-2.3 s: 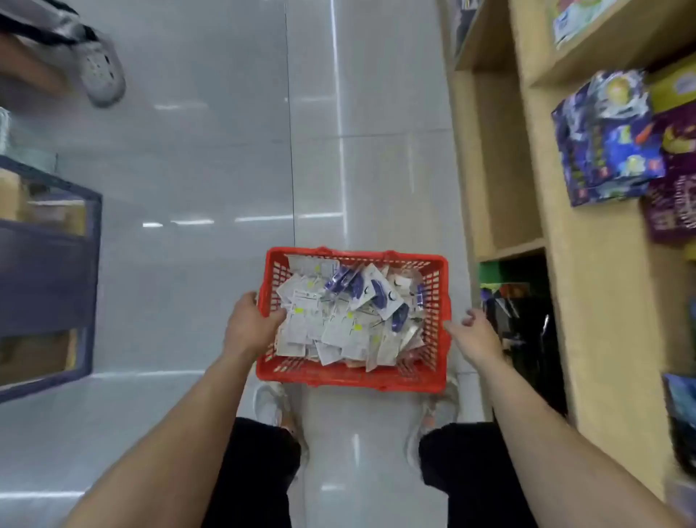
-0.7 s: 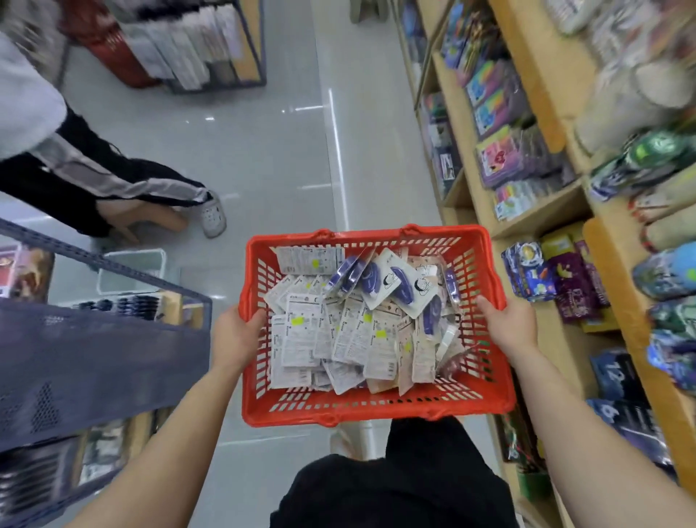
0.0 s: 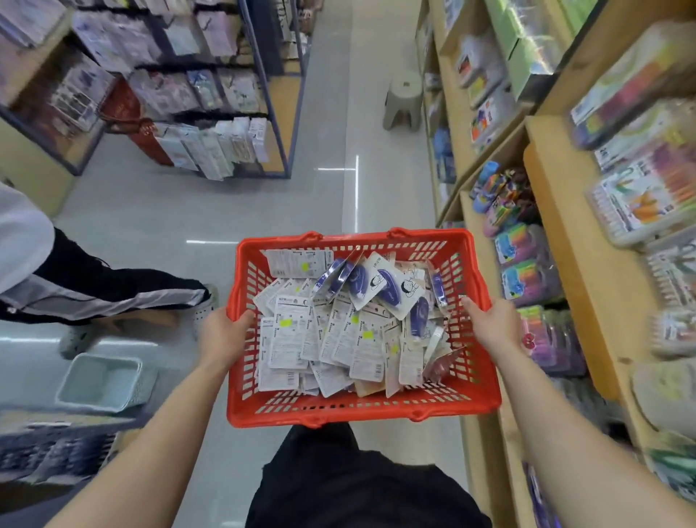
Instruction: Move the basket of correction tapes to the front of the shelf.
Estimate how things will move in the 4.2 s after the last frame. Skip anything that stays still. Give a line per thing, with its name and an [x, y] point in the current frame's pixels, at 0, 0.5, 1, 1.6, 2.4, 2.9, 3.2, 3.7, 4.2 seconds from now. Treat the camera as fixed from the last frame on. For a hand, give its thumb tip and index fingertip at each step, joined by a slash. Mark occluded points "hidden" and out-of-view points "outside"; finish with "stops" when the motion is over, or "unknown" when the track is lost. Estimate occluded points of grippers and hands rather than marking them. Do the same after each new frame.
red plastic basket: [361, 329] [348, 153] [368, 43] outside outside outside outside [330, 61] [327, 90]
left hand: [250, 310]/[248, 313] [263, 141]/[260, 148] [299, 37]/[296, 43] outside outside outside outside [326, 84]/[329, 89] [323, 114]/[325, 120]
right hand: [468, 297]/[469, 305] [429, 137]/[431, 148] [431, 30]/[433, 42] outside outside outside outside [323, 47]/[328, 46] [317, 74]/[320, 76]

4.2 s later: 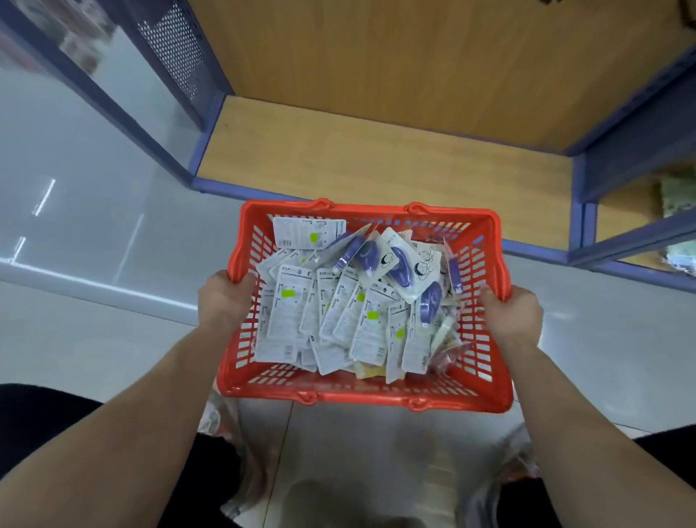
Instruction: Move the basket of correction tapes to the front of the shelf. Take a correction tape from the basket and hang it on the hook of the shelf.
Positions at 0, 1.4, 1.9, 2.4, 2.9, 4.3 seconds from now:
red plastic basket: [368, 307] [326, 263] stops
purple correction tape pack: hidden [390, 258] [396, 264] [396, 267] [407, 262] [44, 53]
purple correction tape pack: hidden [345, 256] [346, 255] [352, 259] [359, 248] outside
left hand: [250, 275]/[243, 283] [367, 265]/[330, 226] [366, 271]/[347, 244] [377, 276]/[358, 255] [386, 265]/[365, 229] [54, 135]/outside
right hand: [487, 286]/[488, 298] [393, 261]/[396, 240] [387, 275]/[390, 246] [386, 278]/[390, 243] [382, 251]/[389, 232] [168, 81]/[174, 73]

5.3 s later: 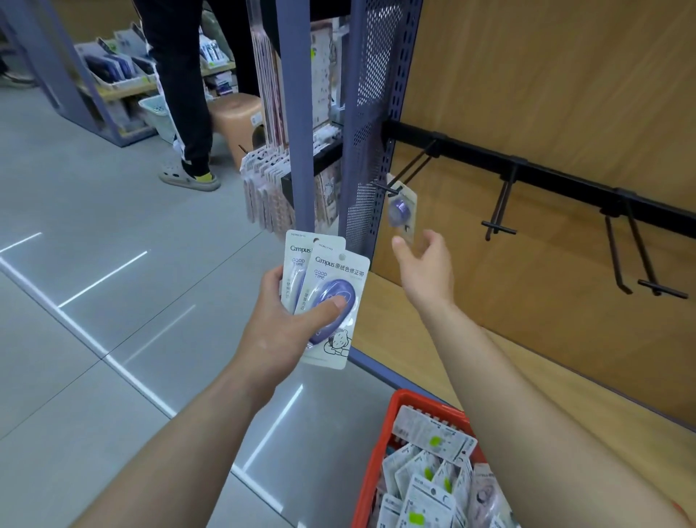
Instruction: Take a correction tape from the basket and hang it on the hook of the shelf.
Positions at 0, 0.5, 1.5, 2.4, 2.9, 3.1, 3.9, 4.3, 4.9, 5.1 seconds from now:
purple correction tape pack: [333, 308] [363, 295] [385, 236] [392, 207] [392, 207] hidden hidden hidden hidden hidden
purple correction tape pack: [298, 272] [316, 279] [320, 289] [341, 291] [394, 257] [381, 236] [398, 211] [398, 211] hidden hidden
purple correction tape pack: hidden hidden hidden [304, 270] [312, 292] [316, 292] [326, 292] [353, 284] [382, 234] [392, 222]
left hand: [341, 300]/[311, 270] [338, 271]/[325, 267] [323, 282]/[297, 256] [347, 298]/[311, 263] [317, 282]/[299, 259] [320, 283]/[301, 262] [325, 286]/[315, 265] [341, 289]/[331, 257] [342, 293]/[326, 261] [346, 298]/[333, 268]
right hand: [397, 237]/[420, 231] [357, 309]/[365, 302] [385, 239]/[395, 235] [360, 295]/[357, 298] [400, 253]/[403, 248] [383, 228]/[389, 224] [383, 266]/[377, 268] [360, 285]/[364, 276] [387, 227]/[391, 225] [394, 216]/[402, 220]

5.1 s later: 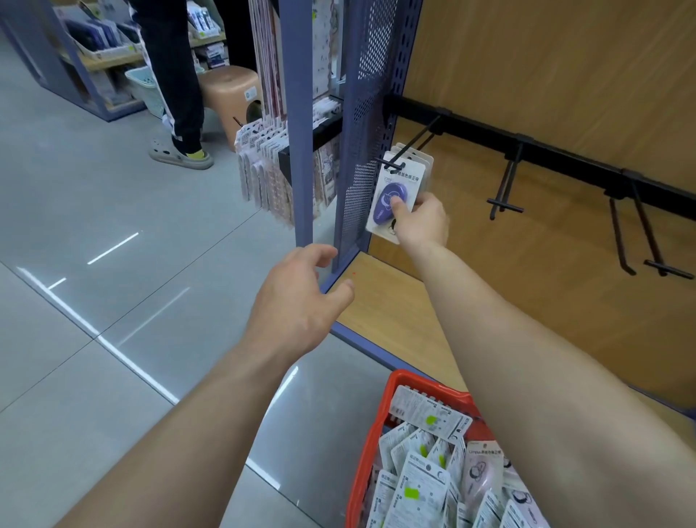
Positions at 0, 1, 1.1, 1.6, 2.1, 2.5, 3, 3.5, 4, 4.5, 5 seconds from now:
purple correction tape pack: hidden outside outside outside outside outside outside outside outside [583, 504] [450, 310]
white correction tape pack: hidden hidden hidden outside outside outside outside outside outside outside [448, 448]
white correction tape pack: hidden hidden hidden hidden hidden hidden hidden hidden hidden [500, 419] [334, 304]
left hand: [346, 276]/[333, 245] outside/[479, 500] outside/[474, 499] outside outside outside outside outside outside/[540, 507] [549, 478]/[500, 424] [367, 344]/[347, 307]
right hand: [395, 194]/[403, 199] outside outside outside outside outside outside outside outside/[561, 525] [566, 504]/[565, 470] [449, 309]/[450, 303]

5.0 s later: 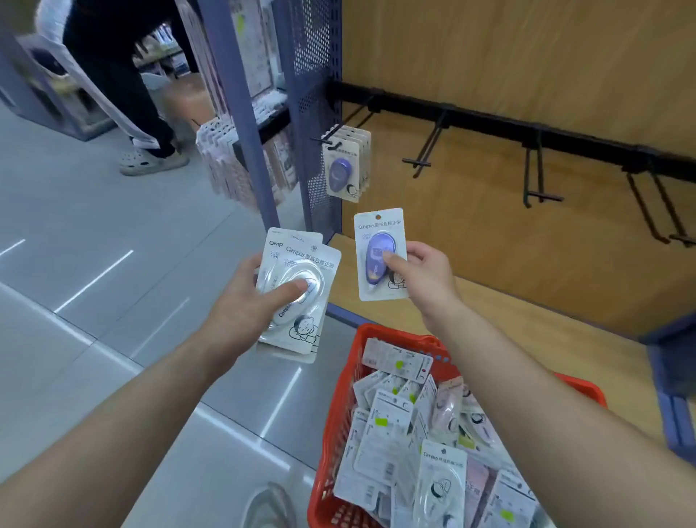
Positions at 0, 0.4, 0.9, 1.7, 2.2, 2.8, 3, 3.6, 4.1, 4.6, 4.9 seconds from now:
purple correction tape pack: [381, 255] [328, 186] [339, 176] stops
white correction tape pack: [301, 294] [233, 245] [215, 231] [281, 231] [383, 197] [392, 168] [392, 168] [392, 168] hidden hidden hidden
white correction tape pack: [277, 256] [237, 226] [230, 222] [283, 232] [321, 240] [338, 239] [354, 244] [411, 212] [413, 192] [414, 189] hidden
white correction tape pack: hidden hidden hidden hidden [317, 306] [324, 298] [327, 243] [344, 256] [351, 257] [378, 245] [415, 215]
left hand: [307, 284]/[291, 259] [271, 248]/[250, 227] [269, 242]/[245, 222] [291, 234]/[285, 217] [321, 243]/[306, 222] [338, 243]/[322, 224] [358, 253]/[336, 230] [342, 244]/[339, 233] [351, 245]/[344, 230] [365, 243]/[353, 227] [364, 249]/[348, 219]
right hand: [384, 256]/[384, 251] [330, 188]/[332, 184] [339, 173]/[357, 175] [329, 251]/[334, 251] [411, 210]/[416, 204] [405, 223]/[406, 226] [366, 245]/[368, 246] [418, 207]/[420, 197] [419, 205]/[438, 208] [382, 249]/[384, 242] [414, 213]/[418, 210]

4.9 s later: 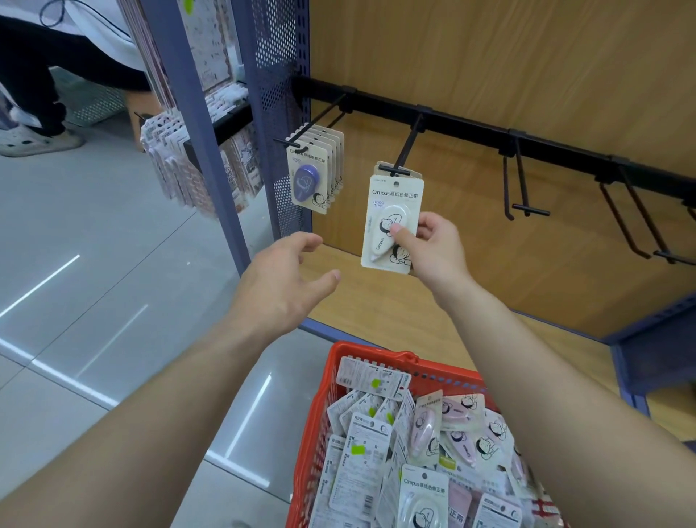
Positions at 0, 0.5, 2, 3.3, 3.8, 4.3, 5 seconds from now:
white correction tape pack: [391, 224] [383, 220] [387, 199] stops
white correction tape pack: [423, 500] [423, 500] [423, 500] outside [456, 451] [435, 443] [435, 446]
correction tape pack with green sticker: [497, 513] [497, 513] [497, 513] outside [523, 449] [535, 438] [467, 497]
left hand: [338, 267]/[319, 232] [338, 270]/[324, 240] [435, 468]/[412, 415] outside/[447, 512] [466, 467]/[444, 428] [451, 447]/[433, 421] [451, 434]/[424, 408]
right hand: [393, 226]/[397, 222] [381, 221]/[387, 220] [512, 455]/[526, 447] [509, 516]/[526, 511] [512, 431]/[521, 417] [528, 436]/[536, 430] [453, 475]/[454, 460]

